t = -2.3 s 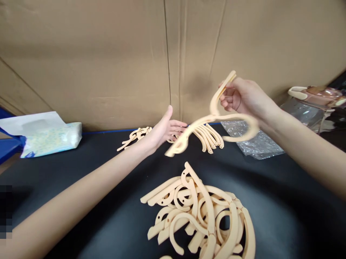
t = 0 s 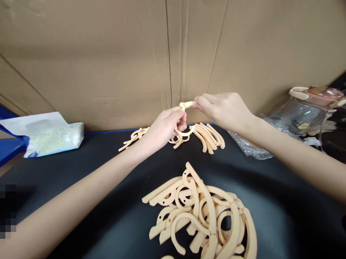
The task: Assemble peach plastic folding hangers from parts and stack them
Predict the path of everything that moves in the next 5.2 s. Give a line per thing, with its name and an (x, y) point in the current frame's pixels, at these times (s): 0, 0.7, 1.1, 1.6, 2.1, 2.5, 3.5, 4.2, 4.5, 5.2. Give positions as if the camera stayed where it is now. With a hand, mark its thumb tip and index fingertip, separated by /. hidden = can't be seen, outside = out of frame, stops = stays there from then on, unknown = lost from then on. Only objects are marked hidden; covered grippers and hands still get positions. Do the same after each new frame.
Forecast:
peach folding hanger: (190, 105) (240, 130) (242, 142) (221, 143) (193, 134) (187, 126) (209, 133) hidden hidden hidden
peach folding hanger: (208, 212) (208, 212) (208, 212) (208, 212) (208, 212) (208, 212) (208, 212) (208, 210) (241, 170) (252, 122)
peach hanger hook: (183, 128) (166, 135) (174, 138) (176, 140) (169, 143) (169, 143) (169, 143) hidden hidden hidden
peach hanger end piece: hidden hidden hidden hidden hidden hidden hidden hidden (189, 155) (153, 122)
left hand: (184, 112)/(182, 122) (170, 130)/(167, 133) (186, 140)/(176, 139) (183, 143)/(177, 147) (155, 137)/(146, 141) (188, 131)/(188, 141) (152, 127)/(146, 130) (198, 160)/(189, 167) (193, 129)/(192, 144) (162, 120)/(158, 129)
right hand: (194, 108)/(198, 112) (206, 100)/(204, 102) (217, 107)/(210, 99) (220, 105)/(217, 101) (213, 109)/(213, 107) (209, 115)/(212, 115) (204, 124)/(205, 128) (190, 157)/(201, 163) (196, 131)/(199, 137) (220, 95)/(218, 102)

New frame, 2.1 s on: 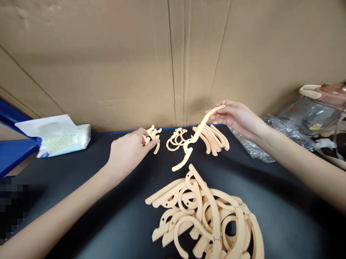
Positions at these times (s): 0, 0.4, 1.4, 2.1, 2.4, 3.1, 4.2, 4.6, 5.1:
peach folding hanger: (196, 135) (190, 127) (212, 134) hidden hidden hidden hidden hidden hidden
peach folding hanger: (212, 214) (212, 214) (212, 214) (212, 213) (246, 174) (258, 123) (176, 135) (165, 141) (188, 132)
peach hanger end piece: hidden hidden hidden hidden (192, 157) (156, 123) hidden hidden hidden
left hand: (158, 138)/(149, 142) (191, 132)/(191, 143) (155, 128)/(149, 131) (201, 162)/(192, 169) (195, 131)/(194, 146) (165, 122)/(161, 130) (195, 139)/(181, 142) (188, 125)/(173, 138) (189, 115)/(191, 123)
right hand: (217, 109)/(217, 108) (213, 116)/(216, 116) (207, 125)/(209, 129) (193, 159)/(204, 165) (199, 133)/(202, 139) (224, 95)/(222, 102) (191, 128)/(195, 135) (204, 120)/(209, 126) (198, 115)/(195, 129)

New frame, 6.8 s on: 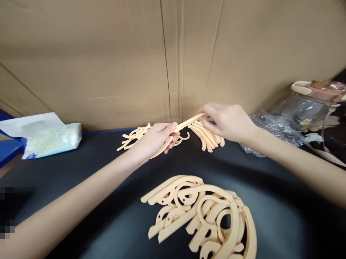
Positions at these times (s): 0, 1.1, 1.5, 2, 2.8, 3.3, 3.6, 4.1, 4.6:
peach folding hanger: (183, 126) (196, 134) (199, 137) hidden hidden hidden hidden hidden hidden
peach folding hanger: (222, 204) (222, 204) (222, 204) (222, 204) (213, 152) (232, 128) (242, 119) (189, 131) (174, 130)
peach hanger end piece: hidden hidden hidden hidden (169, 138) (170, 142) (148, 134) hidden hidden
left hand: (177, 124)/(177, 135) (161, 125)/(157, 128) (163, 130)/(158, 131) (161, 195)/(155, 193) (178, 116)/(181, 124) (175, 123)/(175, 129) (155, 124)/(149, 127) (190, 131)/(188, 139) (187, 126)/(169, 131)
right hand: (202, 119)/(204, 118) (185, 128)/(191, 131) (191, 132)/(196, 134) (185, 158)/(187, 158) (186, 121)/(188, 118) (198, 97)/(196, 102) (216, 70)/(205, 78) (211, 95)/(218, 84) (186, 123)/(190, 126)

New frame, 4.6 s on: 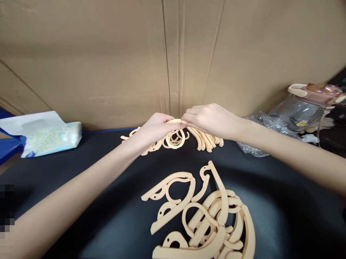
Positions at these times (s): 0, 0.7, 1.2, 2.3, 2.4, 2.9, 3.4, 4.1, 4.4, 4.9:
peach folding hanger: (174, 129) (164, 134) (162, 131) (178, 121) (185, 119) (187, 106) (202, 124) (240, 137) (197, 128) (182, 120)
peach hanger hook: hidden hidden hidden hidden hidden hidden (182, 121) (166, 139) (170, 140) hidden
left hand: (186, 126)/(169, 131) (177, 114)/(165, 124) (174, 118)/(162, 123) (179, 112)/(186, 114) (178, 107)/(184, 111) (172, 105)/(173, 116) (182, 109)/(180, 120) (172, 139)/(166, 130) (170, 145)/(169, 136) (175, 112)/(183, 129)
right hand: (185, 123)/(189, 126) (186, 125)/(189, 128) (186, 124)/(190, 127) (183, 103)/(172, 120) (179, 105)/(179, 119) (186, 106)/(186, 105) (193, 107)/(187, 110) (212, 102)/(208, 101) (219, 105)/(221, 104) (207, 112)/(216, 112)

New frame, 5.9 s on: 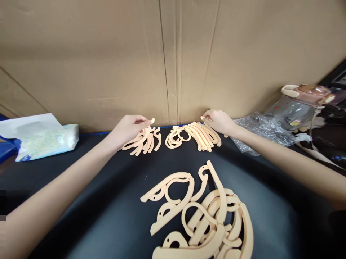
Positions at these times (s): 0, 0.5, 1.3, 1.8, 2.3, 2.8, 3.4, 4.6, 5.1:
peach folding hanger: (212, 124) (211, 131) hidden hidden hidden hidden hidden hidden hidden
peach folding hanger: (219, 217) (219, 217) (215, 197) (233, 138) (233, 116) (178, 121) (174, 111) (173, 136) (169, 154)
peach hanger end piece: (147, 124) (152, 151) hidden hidden hidden hidden hidden hidden hidden
peach hanger end piece: hidden hidden (198, 161) (182, 108) (153, 129) hidden hidden hidden hidden
left hand: (157, 121)/(151, 128) (159, 147)/(155, 133) (183, 139)/(185, 140) (185, 107)/(187, 119) (159, 129)/(154, 130) (153, 101)/(174, 126) (176, 122)/(184, 119) (184, 130)/(184, 140) (192, 146)/(177, 157)
right hand: (204, 118)/(203, 120) (209, 124)/(208, 127) (200, 151)/(214, 160) (194, 101)/(197, 108) (210, 85)/(207, 89) (209, 106)/(207, 105) (190, 124)/(182, 103) (195, 128)/(193, 132) (200, 124)/(197, 124)

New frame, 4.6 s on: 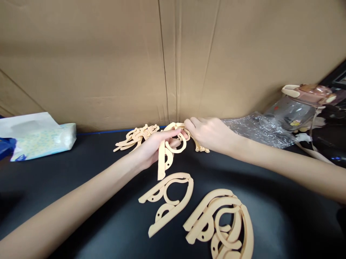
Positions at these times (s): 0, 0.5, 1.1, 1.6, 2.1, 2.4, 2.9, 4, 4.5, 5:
peach folding hanger: (172, 137) (168, 155) (171, 157) (179, 147) (188, 120) (194, 123) (213, 134) (236, 137) (184, 116) (182, 107)
peach hanger hook: hidden hidden hidden hidden hidden hidden (180, 129) (172, 134) hidden hidden
left hand: (183, 130)/(183, 141) (191, 146)/(176, 157) (188, 132)/(190, 152) (174, 122)/(181, 134) (180, 124)/(178, 132) (180, 121)/(176, 133) (179, 120)/(177, 130) (174, 128)/(169, 129) (175, 110)/(183, 126) (179, 106)/(182, 116)
right hand: (194, 128)/(192, 132) (200, 124)/(197, 124) (205, 118)/(208, 126) (200, 124)/(201, 139) (194, 125)/(198, 129) (190, 111)/(185, 110) (183, 114)/(185, 125) (205, 94)/(204, 107) (217, 99)/(219, 98) (193, 110)/(194, 110)

